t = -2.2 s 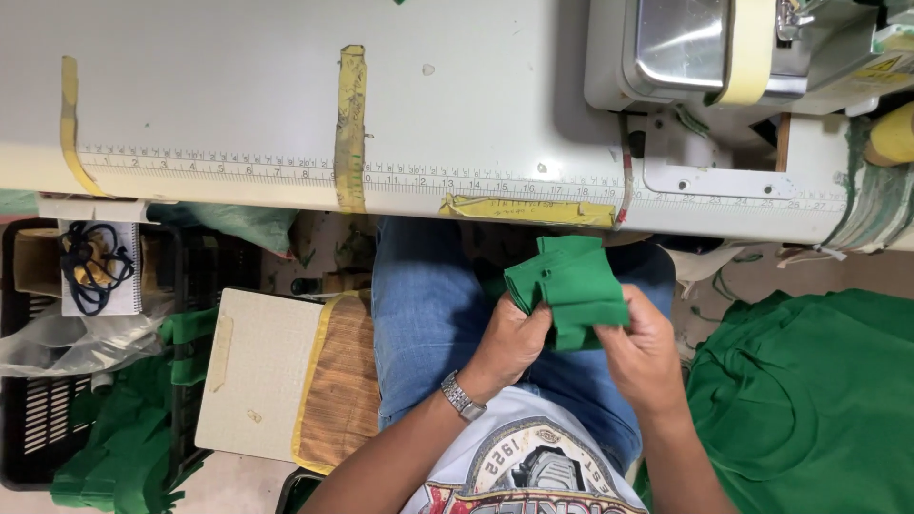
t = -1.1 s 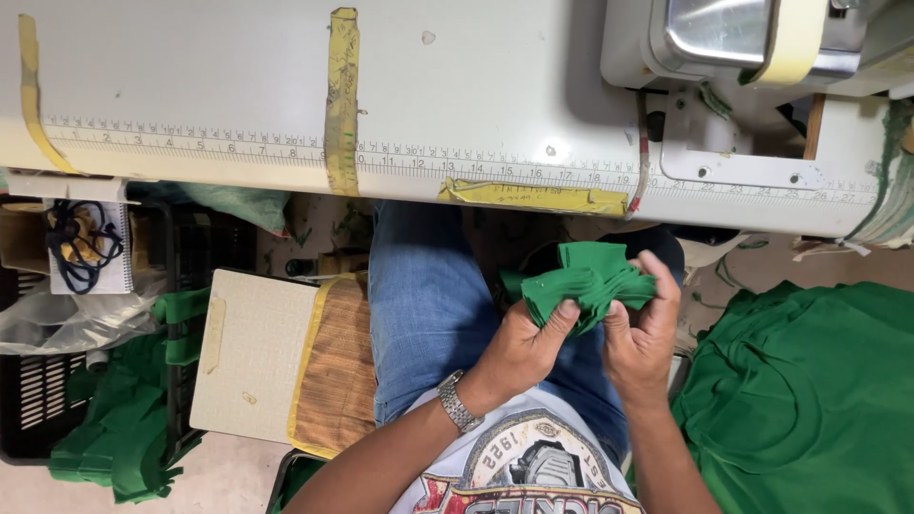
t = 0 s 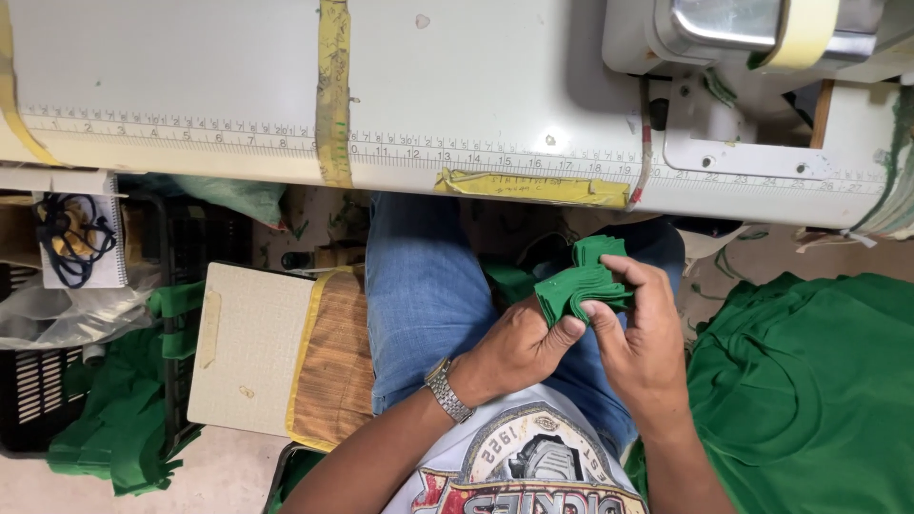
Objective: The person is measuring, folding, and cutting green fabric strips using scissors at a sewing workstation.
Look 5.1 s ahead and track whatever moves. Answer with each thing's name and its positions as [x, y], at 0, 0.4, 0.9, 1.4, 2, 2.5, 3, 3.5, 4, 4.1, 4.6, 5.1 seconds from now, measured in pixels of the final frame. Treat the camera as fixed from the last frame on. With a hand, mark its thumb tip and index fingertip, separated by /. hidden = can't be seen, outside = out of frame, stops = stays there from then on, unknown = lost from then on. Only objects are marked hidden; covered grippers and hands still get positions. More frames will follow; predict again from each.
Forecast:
stack of long green fabric strips: [586, 283] [564, 297] [574, 297] [579, 288] [601, 292] [639, 274] [625, 318] [606, 336] [588, 336] [589, 337] [577, 333] [564, 320]
left hand: [577, 321]/[594, 297] [555, 290]/[577, 280] [545, 299]/[564, 270] [566, 310]/[576, 270] [579, 310]/[597, 270] [598, 296]/[644, 267] [621, 359]/[625, 298] [601, 356]/[611, 318] [581, 345]/[591, 324] [579, 343]/[591, 324] [570, 336]/[583, 317] [560, 317]/[572, 280]
right hand: [589, 300]/[609, 264] [570, 331]/[574, 324] [602, 318]/[612, 301] [599, 293]/[616, 279] [602, 320]/[614, 237] [613, 282]/[618, 253] [609, 340]/[610, 290] [588, 341]/[596, 306] [575, 339]/[579, 308] [575, 339]/[580, 308] [564, 340]/[569, 308] [562, 326]/[564, 310]

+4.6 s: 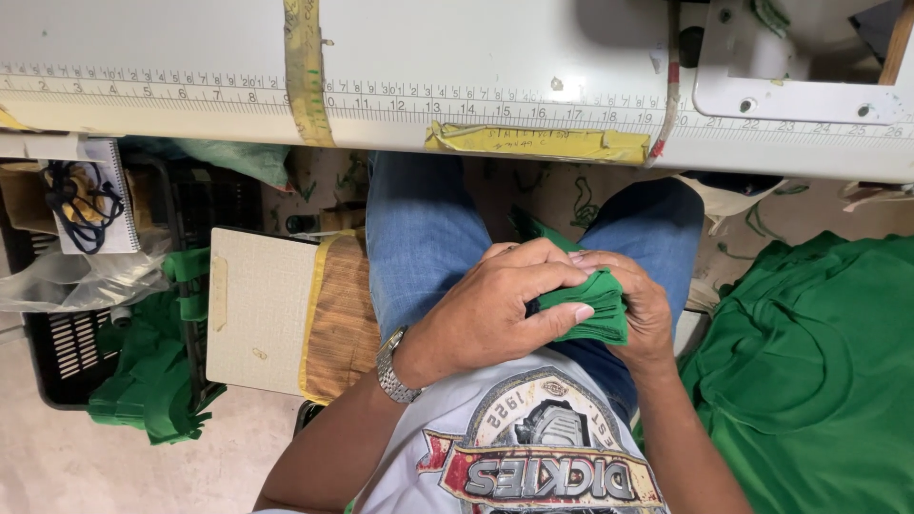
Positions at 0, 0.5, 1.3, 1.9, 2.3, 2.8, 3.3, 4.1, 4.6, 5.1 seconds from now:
stack of long green fabric strips: [590, 306] [576, 291] [566, 294] [566, 298] [571, 308] [574, 299] stops
left hand: [581, 311]/[597, 290] [570, 290]/[585, 250] [568, 306]/[578, 244] [570, 314]/[582, 249] [547, 285]/[581, 278] [555, 302]/[562, 303] [557, 304]/[561, 304] [554, 277]/[561, 270] [556, 297]/[576, 285] [567, 349]/[587, 279]
right hand: [576, 311]/[583, 278] [574, 295]/[578, 279] [566, 300]/[570, 278] [565, 305]/[569, 278] [567, 308]/[565, 291] [571, 302]/[567, 285] [572, 311]/[569, 287] stops

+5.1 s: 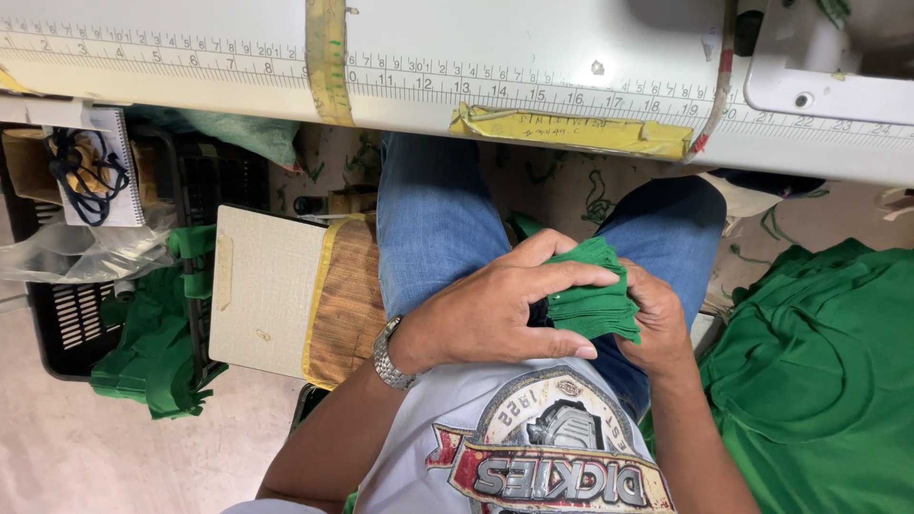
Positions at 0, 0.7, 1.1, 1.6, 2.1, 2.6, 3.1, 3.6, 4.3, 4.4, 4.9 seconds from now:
stack of long green fabric strips: [594, 294] [597, 294] [599, 296] [590, 293] [588, 290] [591, 286] [592, 280] [588, 277] [576, 261] [575, 262] [581, 256]
left hand: [589, 351]/[613, 279] [581, 299]/[615, 272] [575, 281]/[594, 281] [577, 295]/[599, 252] [565, 290]/[585, 258] [558, 286]/[582, 298] [571, 301]/[579, 296] [569, 300]/[574, 295] [569, 294]/[567, 274] [565, 308]/[568, 265] [567, 268]/[566, 214]
right hand: [594, 306]/[593, 288] [592, 307]/[592, 281] [587, 302]/[587, 280] [580, 302]/[582, 280] [577, 302]/[580, 278] [579, 295]/[584, 277] [579, 293]/[583, 277] [574, 295]/[578, 276] [578, 278]/[573, 269] [580, 274]/[576, 265] [608, 277]/[651, 260]

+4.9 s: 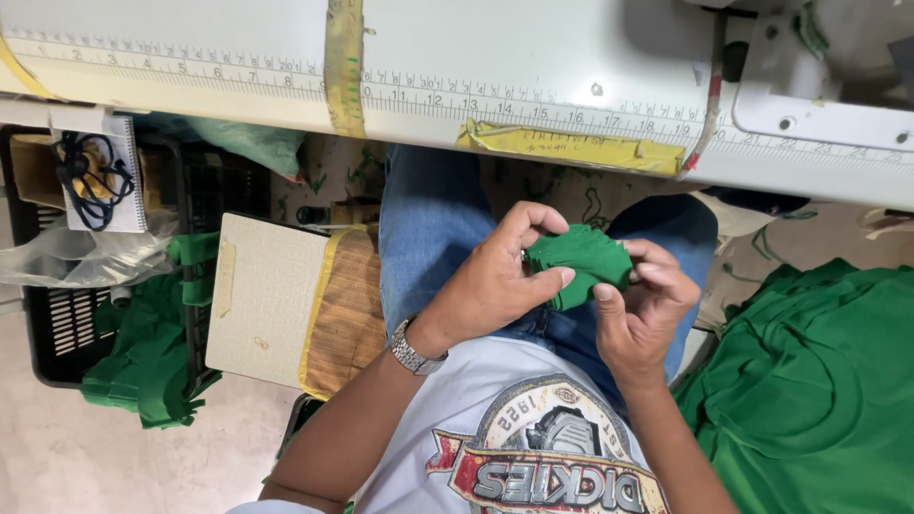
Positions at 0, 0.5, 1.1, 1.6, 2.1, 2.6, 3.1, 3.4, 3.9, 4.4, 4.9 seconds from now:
stack of long green fabric strips: [578, 264] [598, 269] [600, 268] [728, 245] hidden outside [453, 41] [443, 61] [428, 6] [385, 14] [367, 14]
left hand: [564, 275]/[564, 223] [584, 276]/[586, 229] [621, 321]/[628, 218] [694, 314]/[806, 221] unknown
right hand: [604, 285]/[645, 268] [629, 288]/[637, 289] [617, 254]/[626, 253] [699, 237]/[676, 225] [743, 219]/[727, 99] [754, 207]/[744, 144] [840, 55]/[886, 3] [730, 134]/[764, 95] [647, 80]/[656, 30] [606, 94]/[608, 48] [623, 131]/[630, 81]

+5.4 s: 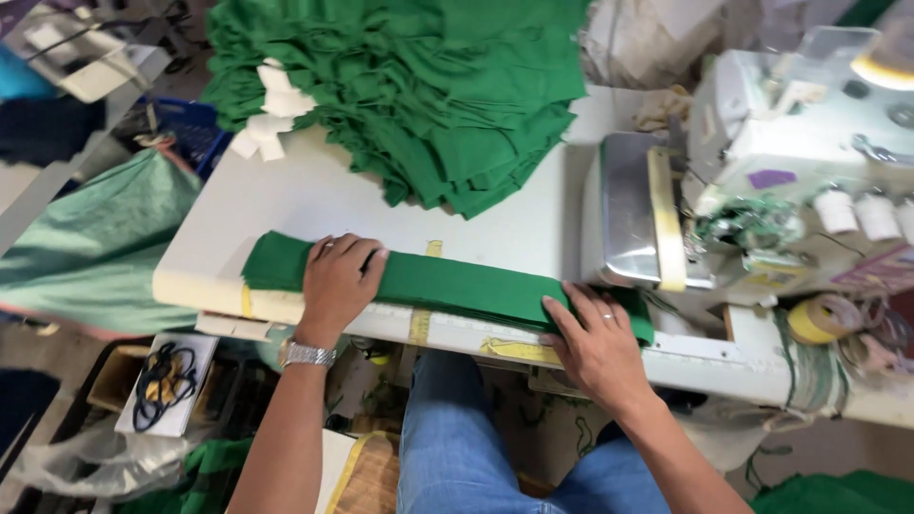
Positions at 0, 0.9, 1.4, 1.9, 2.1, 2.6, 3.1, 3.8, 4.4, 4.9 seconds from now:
dark-handled scissors: [865, 348] [865, 348] [865, 348] [865, 348] [865, 348] [731, 387] [616, 421] [591, 484] [601, 425] [580, 435]
left hand: [384, 250]/[381, 247] [561, 37]/outside [527, 68]/[549, 24] [528, 89]/[554, 33] [550, 138]/[557, 101] [602, 469]/[610, 461] [599, 408]/[635, 412] [535, 433]/[559, 431] [526, 333]/[528, 316] [536, 318]/[531, 310]

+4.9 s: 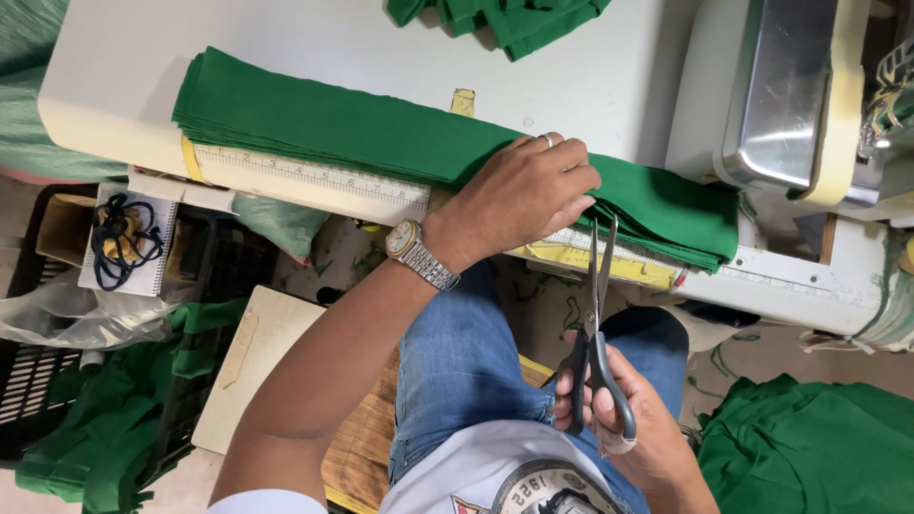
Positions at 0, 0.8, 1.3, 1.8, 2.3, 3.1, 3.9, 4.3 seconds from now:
dark-handled scissors: [596, 328] [589, 258] [598, 238] [599, 229] [601, 219] [642, 262] [582, 330] [579, 272]
left hand: [587, 203]/[583, 192] [578, 202]/[577, 204] [589, 201]/[577, 199] [585, 209]/[583, 197] [580, 207]/[581, 197] [502, 110]/[497, 82] [575, 206]/[577, 206] [571, 220]/[579, 207]
right hand: [600, 392]/[568, 339] [571, 299]/[551, 284] [603, 273]/[560, 257] [619, 251]/[568, 255] [639, 230]/[570, 241] [631, 339]/[595, 278] [578, 387]/[547, 344] [568, 318]/[550, 286]

